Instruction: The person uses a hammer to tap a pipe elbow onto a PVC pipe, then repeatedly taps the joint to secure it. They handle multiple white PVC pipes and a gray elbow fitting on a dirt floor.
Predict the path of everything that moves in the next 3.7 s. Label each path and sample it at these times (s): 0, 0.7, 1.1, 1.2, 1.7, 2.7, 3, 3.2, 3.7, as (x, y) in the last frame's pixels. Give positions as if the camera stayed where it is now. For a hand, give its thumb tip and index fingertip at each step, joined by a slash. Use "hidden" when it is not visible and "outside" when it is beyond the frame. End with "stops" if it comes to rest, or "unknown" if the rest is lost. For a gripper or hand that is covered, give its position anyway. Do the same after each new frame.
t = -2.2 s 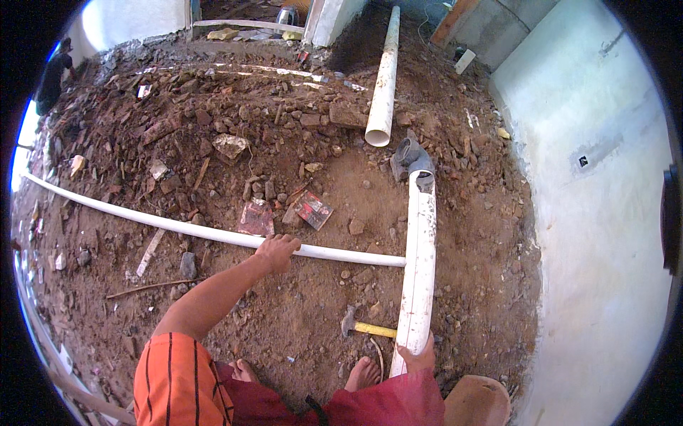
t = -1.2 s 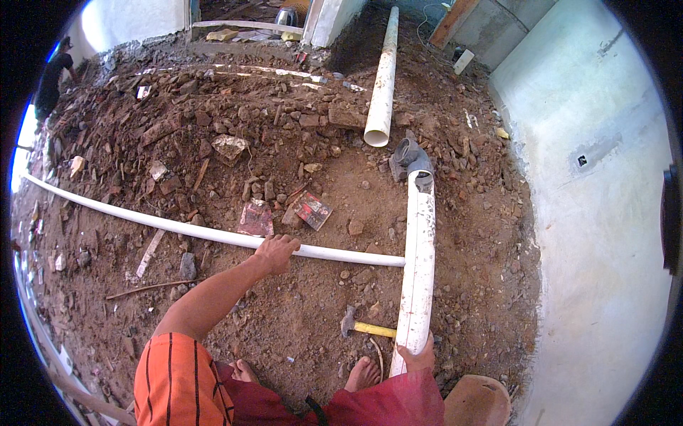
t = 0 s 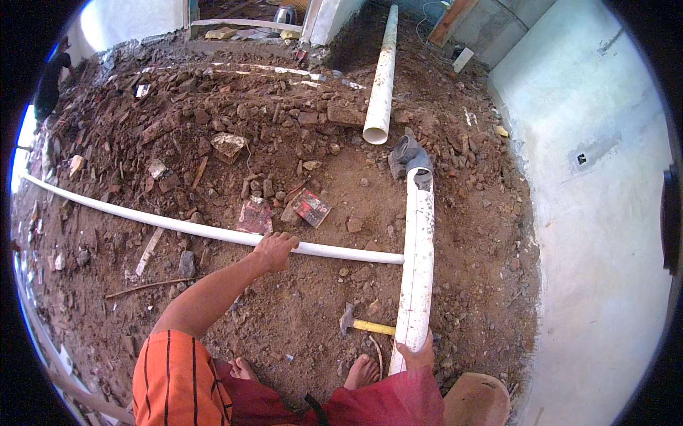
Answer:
wide white PVC pipe with gray elbow: (418, 258) (416, 257) (417, 258) (417, 258) (415, 257) (478, 152) (253, 226) (239, 253) (274, 229)
yellow-handled hammer: (371, 327) (371, 327) (371, 327) (371, 327) (371, 327) (371, 327) (371, 327) (371, 327) (364, 313)
left hand: (283, 260)/(293, 246) (283, 257)/(292, 246) (283, 259)/(293, 246) (283, 259)/(293, 246) (286, 255)/(295, 241) (472, 212)/(519, 105) (417, 185)/(424, 34) (335, 208)/(341, 55) (237, 98)/(243, 32)

